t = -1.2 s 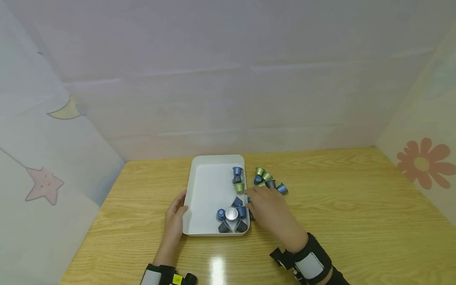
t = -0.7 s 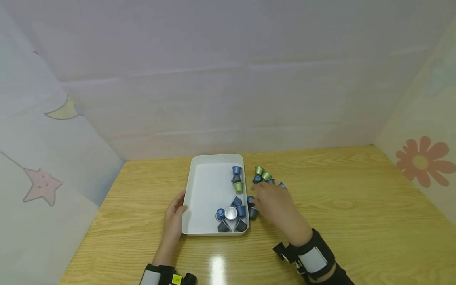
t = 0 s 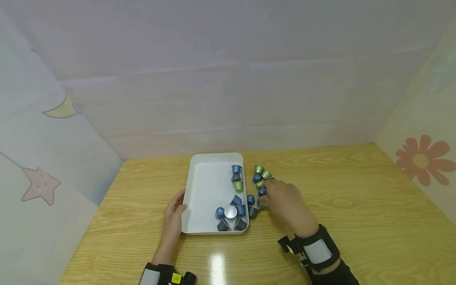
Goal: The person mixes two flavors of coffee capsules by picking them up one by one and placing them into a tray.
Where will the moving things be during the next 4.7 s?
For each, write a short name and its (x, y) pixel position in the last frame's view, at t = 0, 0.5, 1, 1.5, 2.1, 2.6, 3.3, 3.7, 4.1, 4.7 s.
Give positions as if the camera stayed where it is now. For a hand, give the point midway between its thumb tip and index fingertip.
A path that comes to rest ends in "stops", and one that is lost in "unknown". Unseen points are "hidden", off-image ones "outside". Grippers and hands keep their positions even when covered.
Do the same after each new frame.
right hand: (266, 195) (272, 195) (274, 199) (274, 200) (275, 201) (274, 200) (275, 197) (276, 201) (276, 202) (266, 196)

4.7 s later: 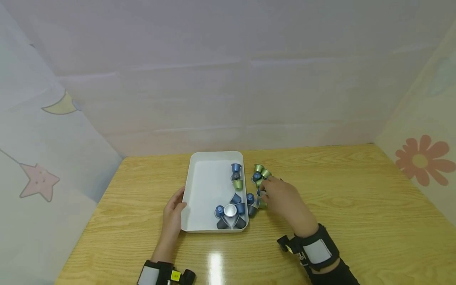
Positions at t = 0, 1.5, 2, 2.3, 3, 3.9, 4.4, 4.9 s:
dark blue coffee capsule: (264, 195) (228, 211) stops
right hand: (266, 195) (230, 213) (229, 215) (227, 215) (228, 212) (244, 203) (253, 194) (260, 189)

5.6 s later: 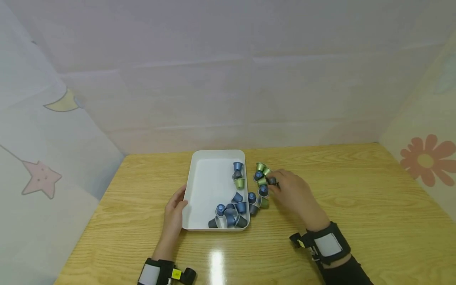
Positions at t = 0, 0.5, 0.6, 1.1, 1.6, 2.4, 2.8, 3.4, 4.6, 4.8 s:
light blue coffee capsule: hidden (282, 182) (282, 182) (282, 183) (282, 186) (282, 186) (282, 183) (280, 182) (270, 186) (265, 188)
right hand: (274, 183) (281, 183) (282, 183) (284, 185) (283, 188) (285, 188) (284, 185) (282, 185) (272, 188) (265, 189)

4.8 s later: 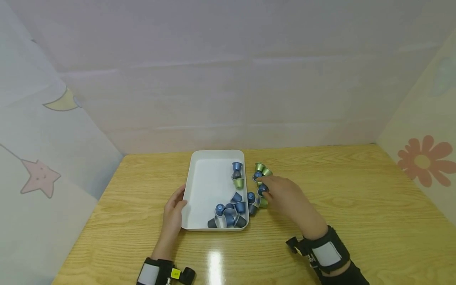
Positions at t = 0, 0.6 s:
light blue coffee capsule: (264, 188) (241, 205)
right hand: (264, 189) (242, 202)

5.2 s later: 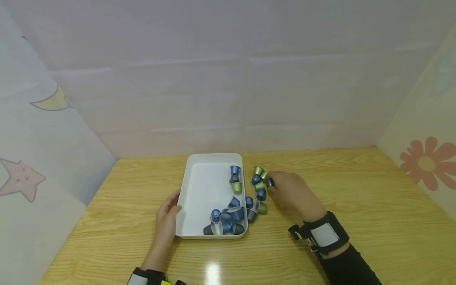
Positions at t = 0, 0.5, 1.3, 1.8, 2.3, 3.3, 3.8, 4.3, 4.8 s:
dark gray-blue coffee capsule: (269, 182) (265, 182) (254, 187) (245, 194) (237, 199) stops
right hand: (274, 186) (268, 187) (258, 192) (250, 197) (242, 201) (242, 199) (250, 196) (257, 197) (263, 202)

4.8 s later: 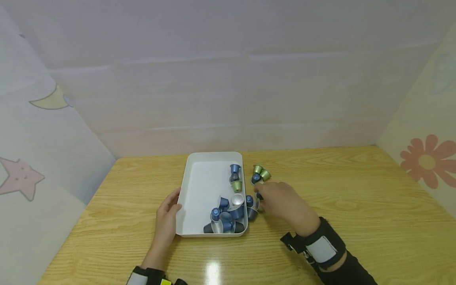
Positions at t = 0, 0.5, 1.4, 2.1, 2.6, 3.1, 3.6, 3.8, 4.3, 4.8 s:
green coffee capsule: (260, 207) (260, 207) hidden hidden (258, 204) (258, 200) (254, 200) (252, 201) (246, 203) (235, 212)
right hand: (263, 200) (264, 204) (265, 208) (266, 208) (267, 209) (266, 208) (259, 205) (257, 205) (250, 206) (240, 215)

